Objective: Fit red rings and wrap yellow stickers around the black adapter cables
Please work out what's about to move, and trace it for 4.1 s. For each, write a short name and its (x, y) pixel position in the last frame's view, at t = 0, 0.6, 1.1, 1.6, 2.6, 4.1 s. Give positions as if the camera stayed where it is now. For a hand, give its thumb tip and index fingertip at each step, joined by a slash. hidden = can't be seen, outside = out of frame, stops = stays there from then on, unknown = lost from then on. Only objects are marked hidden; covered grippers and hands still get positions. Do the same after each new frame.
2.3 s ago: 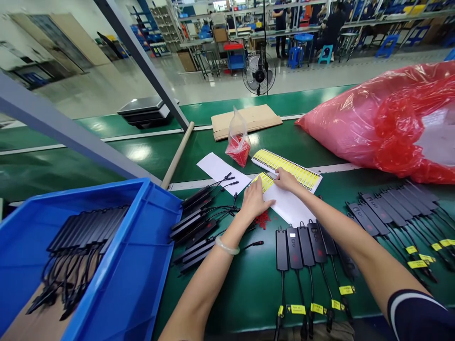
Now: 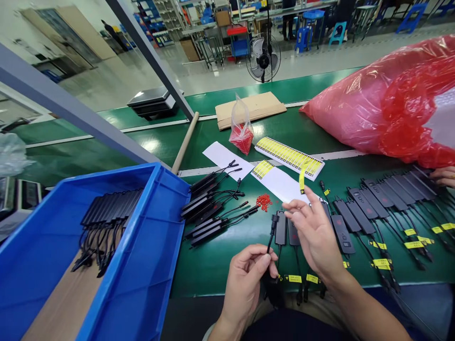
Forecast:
black adapter with cables: (270, 284) (269, 278) (265, 276) (268, 270) stops
yellow sticker: (302, 180) (261, 252) (257, 259) (265, 265) (267, 264) (268, 263)
left hand: (270, 255)/(273, 254) (273, 260)/(273, 254) (268, 263)/(273, 255) (265, 269)/(265, 262) (253, 267)/(254, 274) (256, 257)/(257, 267)
right hand: (295, 212)/(304, 189) (266, 258)/(279, 247) (270, 250)/(274, 222) (274, 254)/(273, 261) (273, 260)/(279, 261) (278, 265)/(281, 269)

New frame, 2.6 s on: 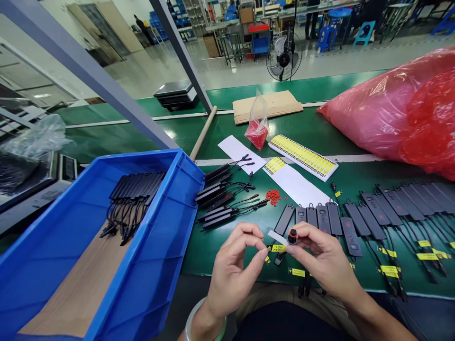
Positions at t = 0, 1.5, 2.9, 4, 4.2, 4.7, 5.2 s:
black adapter with cables: (284, 220) (284, 220) (284, 220) (291, 214) (292, 220) (302, 224) (304, 224)
black adapter with cables: (281, 256) (280, 256) (287, 248) (277, 224) (283, 225) (294, 225) (295, 228)
yellow sticker: (278, 248) (279, 248) (289, 223) (300, 274) stops
left hand: (264, 250)/(266, 256) (269, 241)/(269, 249) (248, 218)/(250, 222) (276, 239)/(276, 228) (284, 242)/(283, 230) (292, 239)/(294, 227) (281, 180)/(273, 162)
right hand: (284, 246)/(290, 247) (288, 252)/(292, 255) (301, 225)/(303, 213) (289, 240)/(283, 227) (298, 241)/(291, 225) (308, 211)/(302, 208) (284, 161)/(286, 157)

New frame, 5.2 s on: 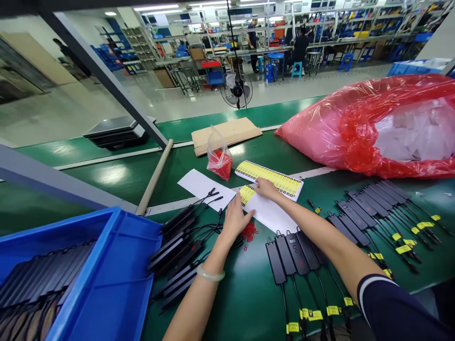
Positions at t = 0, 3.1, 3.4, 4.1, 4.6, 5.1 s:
black adapter with cables: (179, 290) (253, 284) outside (275, 335) (276, 332) (280, 323)
yellow sticker: hidden (283, 236) (280, 224) (262, 299) (263, 299) (268, 312)
right hand: (252, 188)/(254, 183) (268, 282)/(275, 233) (281, 249)/(282, 224) (268, 297)/(278, 285) (267, 299)/(277, 284) (276, 304)/(276, 301)

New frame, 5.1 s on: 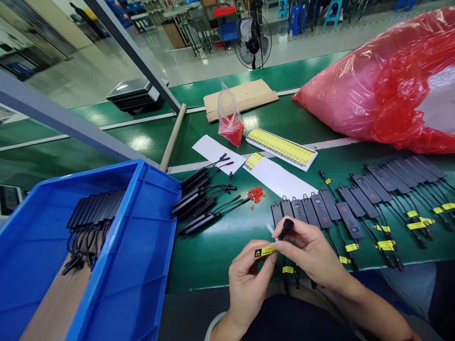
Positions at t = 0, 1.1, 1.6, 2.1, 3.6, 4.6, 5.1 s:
black adapter with cables: (277, 265) (266, 263) (263, 263) (262, 262) (260, 263) (278, 224) (263, 215)
yellow sticker: (266, 250) (267, 247) (266, 245) (265, 245) (265, 251) (262, 265) (261, 269)
left hand: (273, 254)/(278, 248) (252, 246)/(254, 251) (250, 244)/(252, 250) (250, 242)/(251, 248) (249, 243)/(249, 256) (280, 233)/(273, 228) (263, 220)/(260, 221)
right hand: (274, 244)/(274, 242) (274, 247)/(278, 251) (272, 246)/(276, 251) (271, 246)/(275, 252) (272, 247)/(269, 242) (262, 286)/(262, 287) unknown

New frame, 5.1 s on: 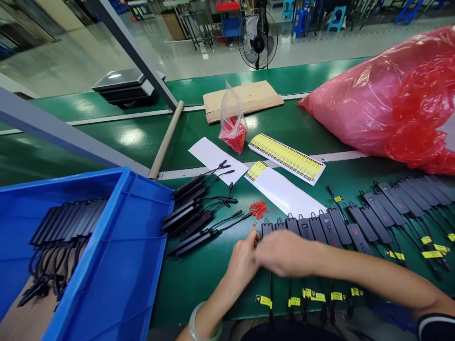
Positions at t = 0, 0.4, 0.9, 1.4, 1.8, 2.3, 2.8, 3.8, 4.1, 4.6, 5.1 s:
black adapter with cables: (193, 244) (193, 244) (193, 244) (187, 247) (245, 289) (270, 294) (275, 340) (265, 326) (260, 316) (264, 300) (261, 304)
yellow sticker: hidden hidden (272, 170) (287, 199) (257, 203) (284, 197) (296, 193) (255, 268) (252, 274) (257, 277) (258, 275)
left hand: (267, 241)/(263, 242) (268, 184)/(254, 163) (259, 192)/(247, 169) (228, 231)/(231, 234) (234, 249)/(235, 246) (273, 284)/(273, 266) (276, 300)/(280, 291) (267, 293)/(270, 283) (260, 291)/(264, 280) (244, 301)/(245, 306) (238, 294)/(240, 303)

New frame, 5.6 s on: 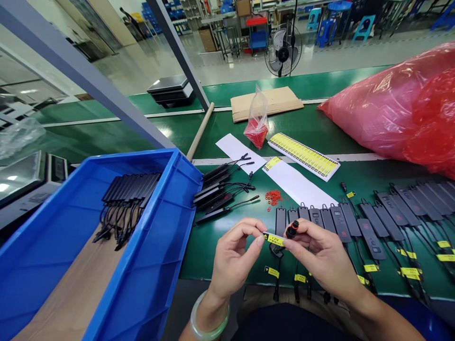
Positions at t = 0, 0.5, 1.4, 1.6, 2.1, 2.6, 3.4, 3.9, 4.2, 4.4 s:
black adapter with cables: (277, 249) (275, 249) (275, 246) (274, 246) (266, 228) (270, 228) (270, 228) (270, 228) (270, 228) hidden
black adapter with cables: (212, 215) (212, 215) (212, 215) (212, 215) (212, 215) (212, 215) (212, 215) (206, 218) (259, 239) (262, 239)
yellow sticker: (274, 240) (275, 239) (275, 236) (271, 239) (266, 259) (262, 278) stops
yellow sticker: hidden hidden hidden hidden hidden hidden (280, 165) (294, 180) (274, 184) (264, 183)
left hand: (261, 236)/(263, 242) (261, 236)/(262, 242) (260, 232)/(262, 236) (270, 239)/(265, 229) (194, 222)/(196, 236) (260, 191)/(259, 183) (277, 178)/(268, 158) (242, 205)/(242, 207) (248, 207)/(248, 211) (258, 214)/(258, 216)
right hand: (281, 242)/(285, 241) (281, 241)/(285, 242) (283, 238)/(285, 230) (280, 243)/(283, 228) (259, 252)/(248, 253) (277, 189)/(271, 190) (289, 171)/(280, 165) (303, 189)/(303, 191) (274, 218)/(276, 197) (261, 235)/(265, 204)

